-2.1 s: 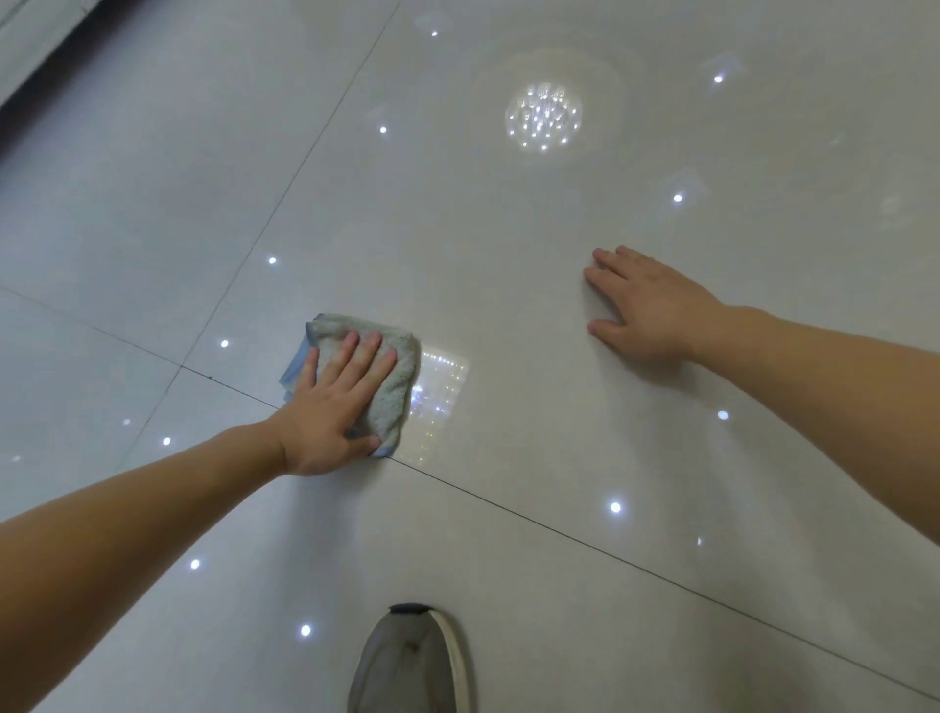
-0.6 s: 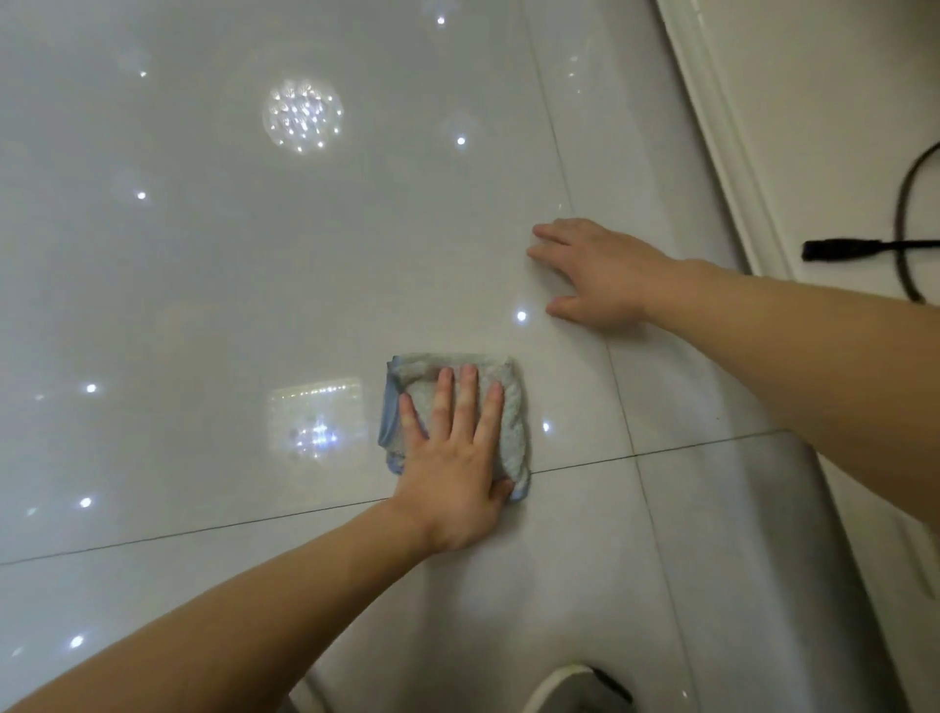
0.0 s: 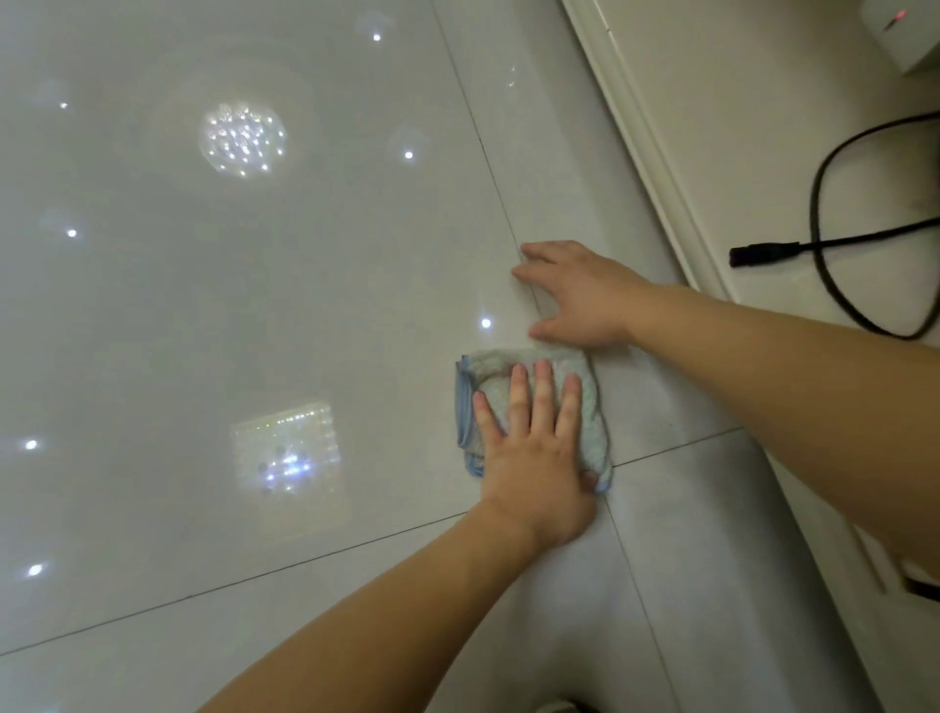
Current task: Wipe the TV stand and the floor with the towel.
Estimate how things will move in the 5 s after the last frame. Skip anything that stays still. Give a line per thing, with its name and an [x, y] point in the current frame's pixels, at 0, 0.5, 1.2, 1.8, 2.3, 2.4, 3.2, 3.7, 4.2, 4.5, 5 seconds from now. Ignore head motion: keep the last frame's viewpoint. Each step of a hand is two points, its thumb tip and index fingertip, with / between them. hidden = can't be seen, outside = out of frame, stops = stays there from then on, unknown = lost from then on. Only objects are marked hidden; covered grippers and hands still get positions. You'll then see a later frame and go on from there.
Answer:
grey-blue towel: [533, 419] [532, 417] [535, 419] [574, 543] [584, 597] [581, 599] [393, 639] [220, 699] outside outside outside
left hand: [599, 462]/[570, 366] [587, 465]/[577, 374] [585, 470]/[582, 374] [640, 589]/[624, 496] [653, 622]/[624, 533] [648, 625]/[619, 535] [452, 660]/[420, 562] outside/[248, 621] outside/[39, 682] outside outside
right hand: [530, 331]/[513, 258] [521, 344]/[505, 272] [523, 345]/[505, 271] [548, 403]/[543, 339] [590, 503]/[579, 429] [596, 501]/[582, 435] [495, 569]/[467, 485] [365, 598]/[345, 499] [285, 580]/[266, 497] [229, 598]/[198, 525] [216, 621]/[183, 545]

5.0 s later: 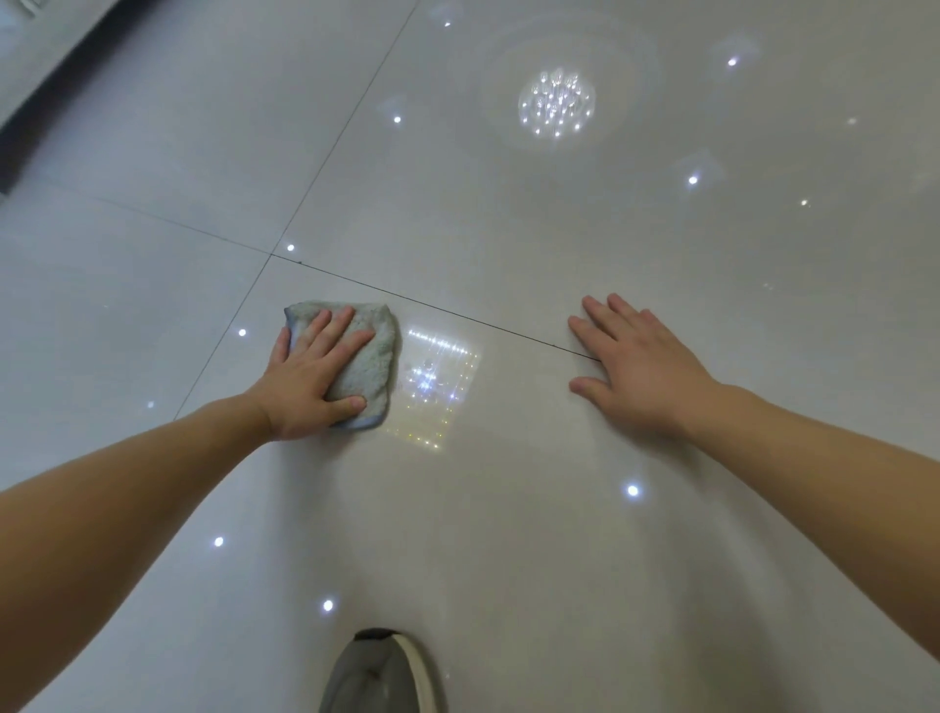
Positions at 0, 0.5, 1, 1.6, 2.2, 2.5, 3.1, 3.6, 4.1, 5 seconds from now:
grey-blue towel: [339, 363] [284, 460] [290, 457] [285, 454] [281, 463] [333, 504] [501, 577] [693, 653] outside outside
left hand: [361, 404]/[367, 328] [303, 512]/[316, 423] [304, 511]/[323, 417] [280, 537]/[327, 426] [314, 513]/[321, 420] [363, 563]/[377, 457] [547, 640]/[565, 537] outside/[776, 623] outside outside
right hand: [571, 374]/[573, 309] [574, 374]/[576, 311] [571, 376]/[579, 311] [629, 530]/[630, 422] [629, 529]/[633, 419] [631, 531]/[640, 424] [734, 602]/[754, 492] [935, 694]/outside outside outside

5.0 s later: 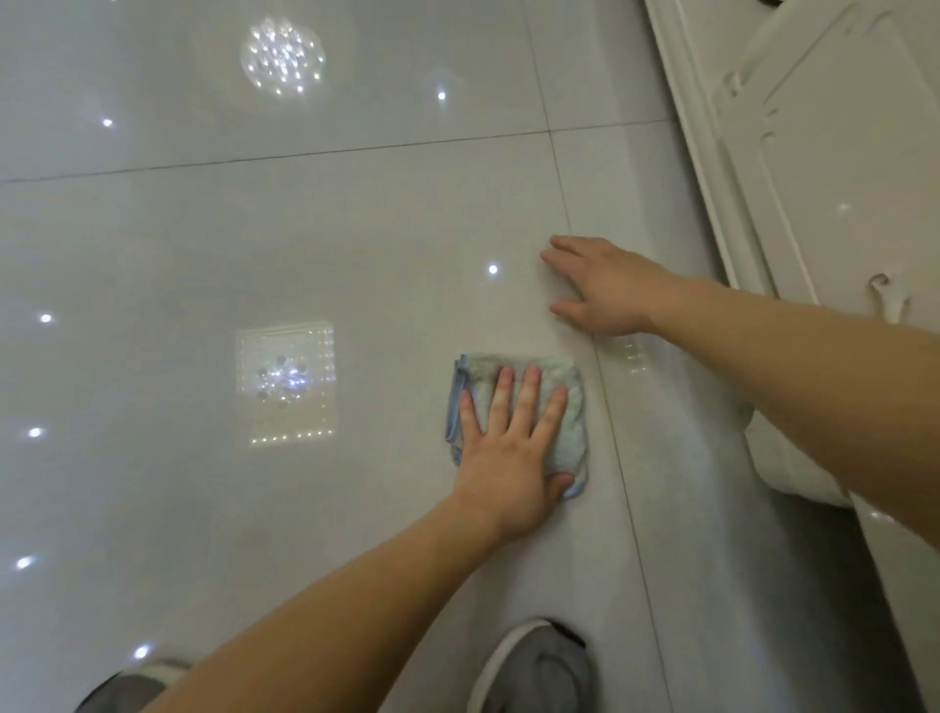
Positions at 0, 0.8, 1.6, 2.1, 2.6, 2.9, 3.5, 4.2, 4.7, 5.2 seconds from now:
grey-blue towel: [519, 423] [313, 454] [44, 467] outside outside [14, 431] outside hidden hidden hidden
left hand: [569, 468]/[558, 381] [357, 505]/[346, 414] [115, 492]/[62, 414] [35, 488]/outside [8, 454]/[8, 408] [11, 450]/[13, 413] outside unknown
right hand: [550, 303]/[545, 246] [405, 312]/[395, 251] [220, 323]/[197, 277] [186, 337]/[165, 290] [210, 320]/[205, 286] [252, 323]/[256, 288] [150, 294]/[201, 255] unknown

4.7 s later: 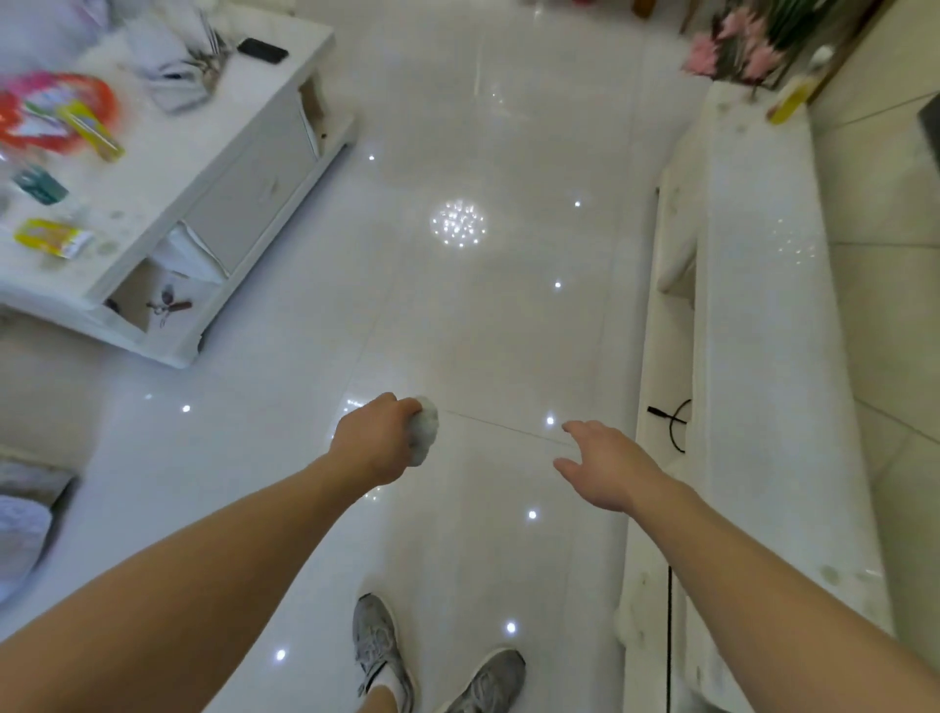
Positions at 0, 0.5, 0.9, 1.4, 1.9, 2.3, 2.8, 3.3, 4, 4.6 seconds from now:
grey-blue towel: [417, 431] [460, 365] [446, 290] [420, 172] [504, 95] [557, 36] outside outside outside outside
left hand: [405, 444]/[417, 412] [445, 381]/[452, 363] [425, 305]/[435, 290] [401, 181]/[406, 177] [477, 109]/[486, 106] [532, 48]/[542, 47] outside outside outside outside
right hand: [555, 454]/[566, 419] [630, 397]/[634, 371] [627, 317]/[634, 300] [580, 234]/[602, 218] [636, 144]/[649, 138] [672, 71]/[677, 78] [674, 12]/[686, 23] outside/[760, 6] outside outside

